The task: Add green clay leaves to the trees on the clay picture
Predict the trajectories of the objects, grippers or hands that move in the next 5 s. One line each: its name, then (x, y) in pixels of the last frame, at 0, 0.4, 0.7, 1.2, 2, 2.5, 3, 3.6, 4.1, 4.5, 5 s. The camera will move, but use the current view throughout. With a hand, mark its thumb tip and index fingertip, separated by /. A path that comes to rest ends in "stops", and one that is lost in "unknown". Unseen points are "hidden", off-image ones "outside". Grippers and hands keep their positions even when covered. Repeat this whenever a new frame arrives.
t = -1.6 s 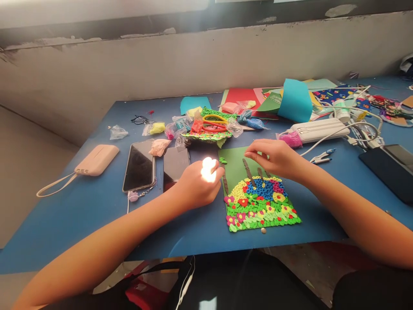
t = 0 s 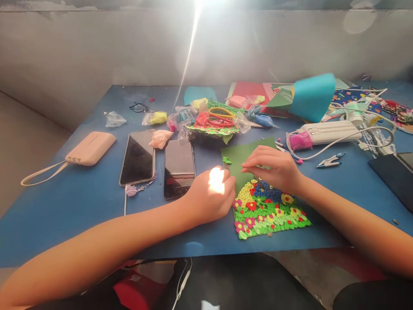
left hand: (233, 185)/(231, 187) (241, 177)/(245, 185) (241, 176)/(244, 183) (248, 176)/(239, 183) (223, 175)/(225, 171) (225, 175)/(230, 165) (226, 176)/(229, 171) (225, 177)/(231, 169) (226, 177)/(232, 169) stops
right hand: (242, 171)/(243, 172) (244, 180)/(239, 182) (246, 177)/(242, 179) (246, 176)/(238, 179) (238, 165)/(236, 167) (238, 165)/(236, 167) (239, 167)/(237, 169) (241, 168)/(238, 171) (242, 168)/(238, 171) (243, 173)/(239, 175) (247, 169)/(244, 172)

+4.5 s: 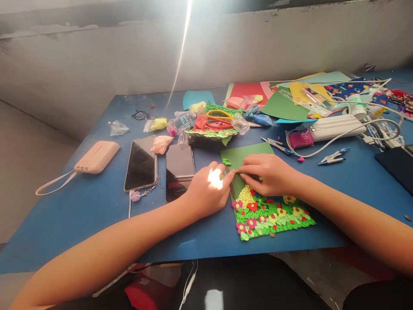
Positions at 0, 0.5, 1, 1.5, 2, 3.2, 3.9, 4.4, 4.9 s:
left hand: (226, 180)/(233, 171) (227, 179)/(233, 170) (241, 186)/(249, 176) (224, 171)/(235, 177) (223, 180)/(217, 186) (219, 177)/(220, 174) (220, 170)/(227, 162) (231, 177)/(241, 158) (234, 189)/(240, 188)
right hand: (242, 174)/(238, 176) (245, 170)/(243, 173) (241, 194)/(238, 187) (270, 159)/(267, 170) (248, 157)/(246, 161) (230, 159)/(230, 162) (234, 158)/(231, 161) (233, 177)/(229, 171) (246, 180)/(251, 184)

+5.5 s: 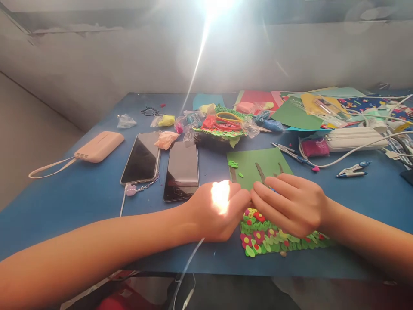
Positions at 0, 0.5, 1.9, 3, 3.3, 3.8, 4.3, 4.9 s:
green card with clay flower picture: (272, 200) (272, 200) (272, 200) (271, 203) (276, 208) stops
left hand: (242, 202)/(235, 212) (245, 208)/(234, 215) (220, 201)/(243, 195) (223, 200)/(230, 201) (226, 209)/(231, 211) (214, 160)/(219, 171) (240, 142)/(216, 148) (234, 143)/(223, 150)
right hand: (254, 208)/(252, 199) (251, 207)/(257, 203) (272, 147)/(270, 150) (268, 150)/(261, 150) (270, 150)/(262, 147) (259, 150)/(261, 157) (235, 144)/(229, 144) (238, 143)/(233, 144)

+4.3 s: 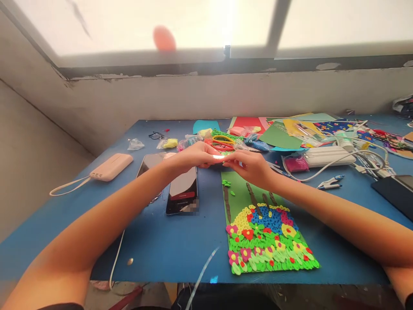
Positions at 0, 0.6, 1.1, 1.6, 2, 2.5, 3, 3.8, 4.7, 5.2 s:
left hand: (229, 162)/(211, 167) (226, 163)/(218, 168) (226, 162)/(214, 167) (225, 164)/(220, 169) (215, 174)/(211, 178) (210, 176)/(216, 177) (209, 177)/(217, 177) (211, 177)/(219, 176) (210, 177)/(215, 179) (230, 165)/(238, 161)
right hand: (226, 163)/(222, 163) (228, 162)/(225, 163) (230, 161)/(227, 160) (229, 163)/(225, 163) (225, 171)/(223, 173) (227, 173)/(219, 174) (225, 172)/(220, 173) (229, 175)/(220, 175) (224, 173)/(220, 173) (225, 168)/(224, 167)

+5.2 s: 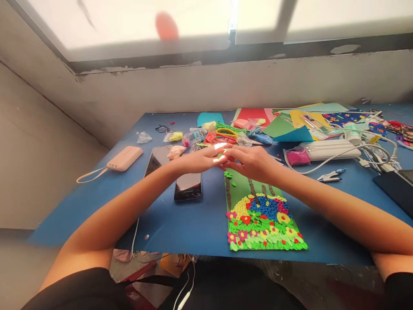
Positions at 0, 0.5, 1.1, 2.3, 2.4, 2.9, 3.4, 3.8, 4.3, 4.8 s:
left hand: (230, 158)/(238, 154) (233, 188)/(249, 171) (221, 186)/(232, 189) (232, 180)/(233, 186) (231, 180)/(232, 187) (232, 177)/(228, 186) (232, 182)/(228, 188) (231, 182)/(228, 188) (232, 181)/(229, 187) (230, 175)/(232, 186)
right hand: (225, 160)/(225, 159) (243, 188)/(241, 189) (248, 172)/(236, 169) (234, 180)/(226, 178) (233, 181)/(227, 180) (234, 181)/(229, 180) (234, 184)/(229, 182) (233, 183)/(229, 182) (235, 182)/(231, 180) (230, 184)/(236, 186)

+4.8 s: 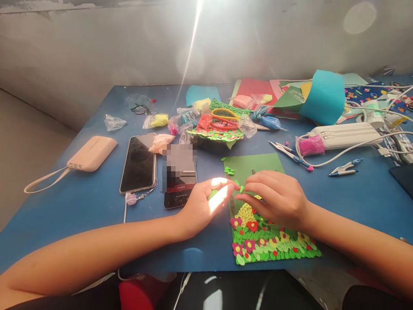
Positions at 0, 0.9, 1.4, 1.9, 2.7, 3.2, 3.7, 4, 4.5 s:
small green clay leaf: (242, 189) (241, 191) (240, 193) (234, 162) (224, 159) (226, 160) (228, 163) (230, 163) hidden
left hand: (241, 186)/(239, 192) (240, 192)/(232, 198) (243, 192)/(233, 197) (232, 208)/(228, 211) (212, 171)/(220, 162) (212, 171)/(221, 161) (213, 171)/(222, 162) (214, 174)/(224, 165) (228, 166)/(233, 141)
right hand: (239, 194)/(246, 196) (239, 200)/(240, 195) (241, 196)/(238, 194) (235, 165)/(236, 164) (227, 160)/(225, 160) (230, 160)/(225, 161) (236, 160)/(227, 163) (238, 160)/(230, 164) (230, 170)/(221, 165)

